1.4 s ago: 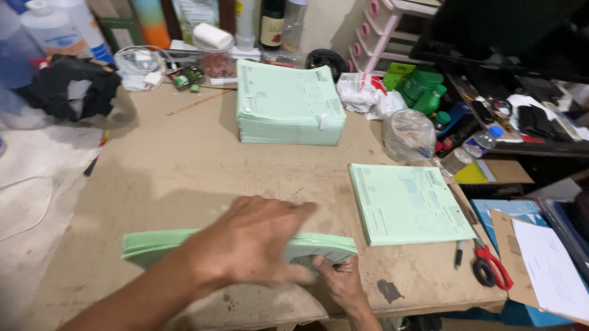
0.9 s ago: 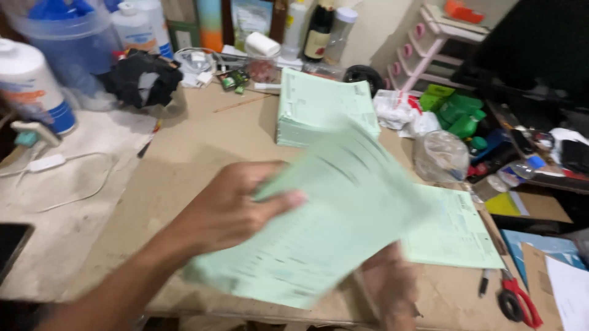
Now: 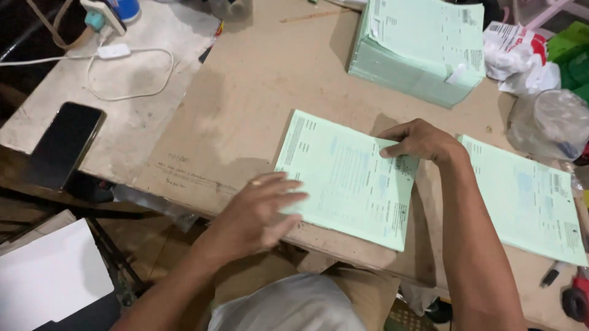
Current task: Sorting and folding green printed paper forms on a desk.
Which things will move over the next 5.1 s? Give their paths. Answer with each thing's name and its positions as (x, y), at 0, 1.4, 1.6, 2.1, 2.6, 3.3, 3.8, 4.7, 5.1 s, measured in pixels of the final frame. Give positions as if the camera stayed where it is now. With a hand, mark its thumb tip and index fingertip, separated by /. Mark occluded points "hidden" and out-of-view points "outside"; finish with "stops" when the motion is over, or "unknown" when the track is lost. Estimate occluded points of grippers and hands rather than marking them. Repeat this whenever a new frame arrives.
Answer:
left hand: (293, 213)/(300, 193) (307, 189)/(307, 197) (287, 219)/(286, 211) (284, 202)/(273, 207) (294, 185)/(289, 189) (308, 219)/(306, 213) (317, 223)/(317, 217) (314, 217)/(308, 219) (318, 207)/(317, 208)
right hand: (378, 157)/(376, 138) (349, 196)/(349, 199) (353, 194)/(354, 203) (354, 196)/(348, 195) (352, 208)/(342, 196) (353, 203)/(340, 197) (351, 206)/(340, 200) (352, 219)/(341, 202) (379, 190)/(363, 183)

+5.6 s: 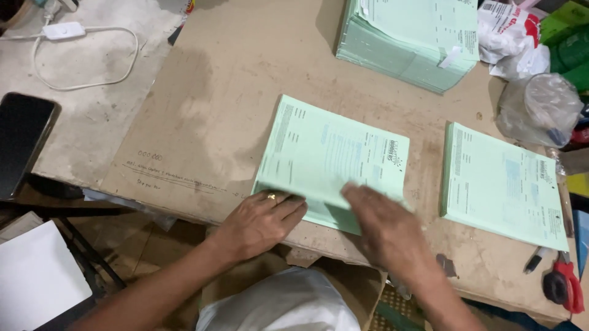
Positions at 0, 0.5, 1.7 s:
left hand: (293, 218)/(304, 208) (250, 162)/(244, 142) (302, 154)/(304, 146)
right hand: (351, 218)/(337, 190) (399, 199)/(408, 177) (385, 200)/(402, 179)

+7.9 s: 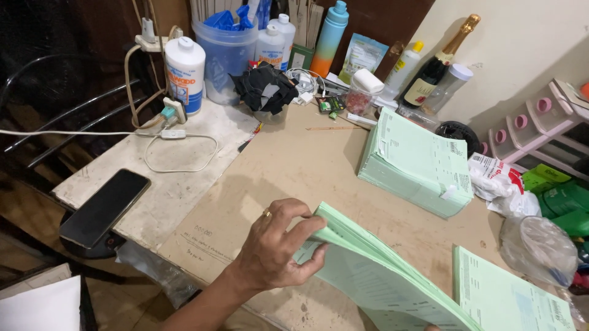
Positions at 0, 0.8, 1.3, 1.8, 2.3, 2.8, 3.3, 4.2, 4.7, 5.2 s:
bundle of green printed forms: (391, 276) (386, 271) (382, 267) (377, 280) (381, 280) (374, 275) (377, 271) (367, 281) stops
left hand: (324, 243)/(321, 221) (332, 321)/(342, 279) (362, 233)/(360, 246) (385, 234)/(371, 237) (401, 234)/(391, 232) (323, 257)/(328, 219) (314, 298)/(335, 285) (333, 318)/(347, 313) (333, 325)/(345, 319) outside/(337, 326)

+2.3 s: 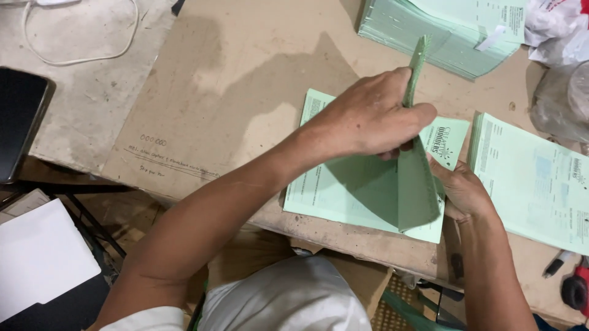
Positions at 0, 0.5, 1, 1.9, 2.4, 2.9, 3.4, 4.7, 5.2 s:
bundle of green printed forms: (387, 170) (377, 162) (381, 159) (368, 174) (367, 172) (366, 174) stops
left hand: (427, 111)/(409, 110) (311, 154)/(314, 100) (304, 200)/(330, 184) (329, 219)/(345, 213) (328, 225)/(342, 220) (312, 244)/(333, 225) (337, 245)/(339, 211) (337, 238)/(325, 228) (332, 232)/(334, 227)
right hand: (424, 153)/(425, 155) (418, 146)/(412, 150) (423, 149)/(416, 155) (373, 240)/(382, 231) (373, 237)/(374, 230) (368, 241)/(363, 231) (381, 238)/(377, 221) (381, 243)/(377, 229) (378, 242)/(375, 228)

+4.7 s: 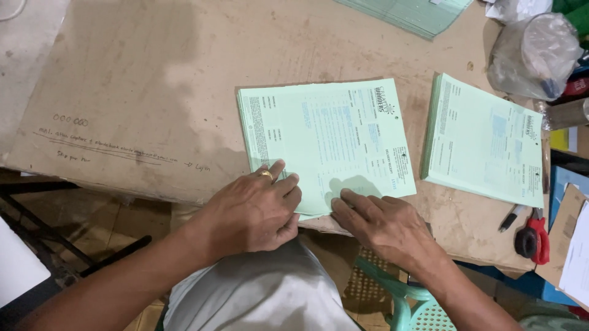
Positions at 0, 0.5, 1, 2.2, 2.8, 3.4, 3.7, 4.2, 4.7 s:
left hand: (297, 216)/(285, 206) (290, 210)/(294, 204) (282, 214)/(290, 203) (288, 211)/(273, 214) (280, 217)/(278, 215) (285, 221)/(279, 212) (283, 220)/(283, 210) (295, 235)/(292, 202) (295, 230)/(287, 208)
right hand: (345, 216)/(338, 203) (341, 216)/(336, 202) (342, 213)/(337, 200) (322, 223)/(328, 219) (311, 222)/(306, 230) stops

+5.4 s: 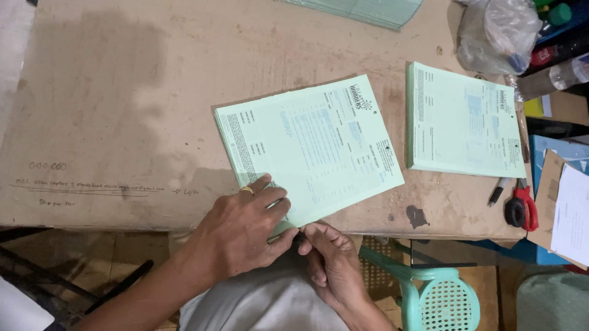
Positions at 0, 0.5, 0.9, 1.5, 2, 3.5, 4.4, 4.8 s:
left hand: (295, 231)/(278, 215) (295, 234)/(279, 213) (291, 223)/(276, 219) (286, 236)/(290, 210) (295, 236)/(289, 208) (296, 222)/(280, 223) (296, 223)/(285, 228) (294, 220)/(283, 223)

